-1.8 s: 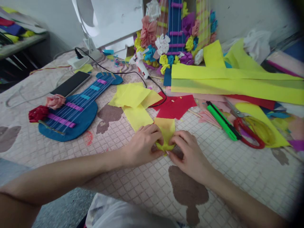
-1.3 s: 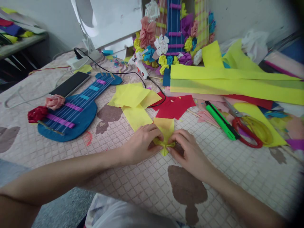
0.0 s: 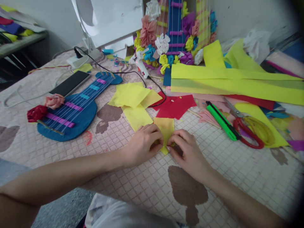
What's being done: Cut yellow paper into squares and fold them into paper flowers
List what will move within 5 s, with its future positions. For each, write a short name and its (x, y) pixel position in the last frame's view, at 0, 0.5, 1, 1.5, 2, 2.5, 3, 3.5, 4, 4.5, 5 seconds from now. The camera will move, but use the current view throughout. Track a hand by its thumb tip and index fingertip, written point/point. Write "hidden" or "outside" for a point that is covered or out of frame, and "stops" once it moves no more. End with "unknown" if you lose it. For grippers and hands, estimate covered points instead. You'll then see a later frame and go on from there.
right hand: (171, 147)/(170, 148) (170, 153)/(169, 147) (166, 151)/(169, 147) (165, 151)/(169, 146) (173, 146)/(171, 147) (178, 153)/(174, 153) (172, 147)/(172, 149) (172, 146)/(172, 148) (172, 147)/(170, 148) (170, 150)/(169, 148) (169, 149)/(169, 148)

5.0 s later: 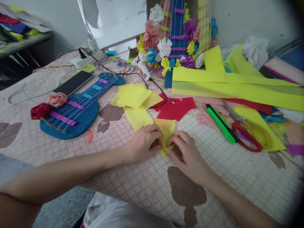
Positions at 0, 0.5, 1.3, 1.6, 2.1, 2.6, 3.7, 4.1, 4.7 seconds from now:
yellow paper square: (166, 136) (166, 136) (167, 135) (166, 135) (166, 136) (164, 137) (176, 135) stops
left hand: (159, 145)/(160, 146) (160, 142)/(163, 144) (165, 150)/(164, 148) (165, 151)/(163, 148) (160, 145)/(163, 148) (155, 137)/(156, 133) (169, 143)/(169, 126) (168, 138)/(161, 136) (167, 133)/(162, 126)
right hand: (169, 150)/(169, 149) (165, 152)/(169, 148) (177, 145)/(175, 141) (175, 146)/(174, 141) (171, 148)/(172, 141) (167, 150)/(172, 139) (188, 124)/(189, 118) (190, 131)/(188, 122) (187, 135)/(188, 133)

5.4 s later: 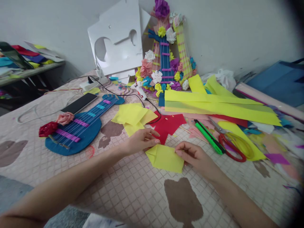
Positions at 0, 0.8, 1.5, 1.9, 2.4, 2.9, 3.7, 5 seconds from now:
yellow paper square: (166, 158) (166, 152) (167, 154) (168, 153) (169, 153) (168, 152) (169, 154) (169, 151)
left hand: (160, 144)/(158, 139) (160, 145)/(159, 132) (157, 175)/(164, 165) (158, 162)/(162, 165) (163, 165)/(162, 164) (164, 161)/(163, 161) (163, 163)/(163, 163) (164, 161)/(162, 160)
right hand: (177, 151)/(177, 154) (178, 163)/(176, 164) (178, 166)/(175, 168) (178, 163)/(178, 166) (177, 163)/(177, 166) (175, 162)/(175, 166) (177, 164)/(176, 164) (176, 162)/(176, 165)

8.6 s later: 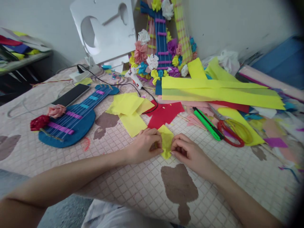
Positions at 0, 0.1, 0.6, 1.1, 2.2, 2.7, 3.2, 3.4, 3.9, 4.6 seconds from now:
right hand: (175, 152)/(175, 155) (174, 152)/(174, 154) (172, 150)/(172, 152) (173, 150)/(172, 151) (172, 158)/(170, 151) (174, 155)/(174, 158) (174, 151)/(174, 154) stops

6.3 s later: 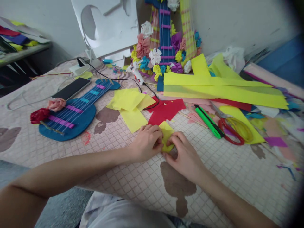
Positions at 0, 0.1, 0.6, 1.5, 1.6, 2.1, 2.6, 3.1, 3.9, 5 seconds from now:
left hand: (160, 144)/(159, 144) (160, 144)/(159, 144) (161, 144)/(158, 145) (160, 144)/(159, 144) (160, 144)/(159, 144) (161, 144)/(158, 144) (161, 144)/(159, 143) (159, 139)/(161, 141) (164, 148)/(162, 147) (167, 155)/(162, 144)
right hand: (168, 151)/(169, 148) (168, 152)/(169, 148) (171, 148)/(169, 147) (168, 152)/(168, 147) (168, 151)/(168, 147) (168, 151)/(168, 147) (168, 150)/(168, 147) (167, 150)/(168, 147) (173, 148)/(168, 147) (179, 138)/(180, 136)

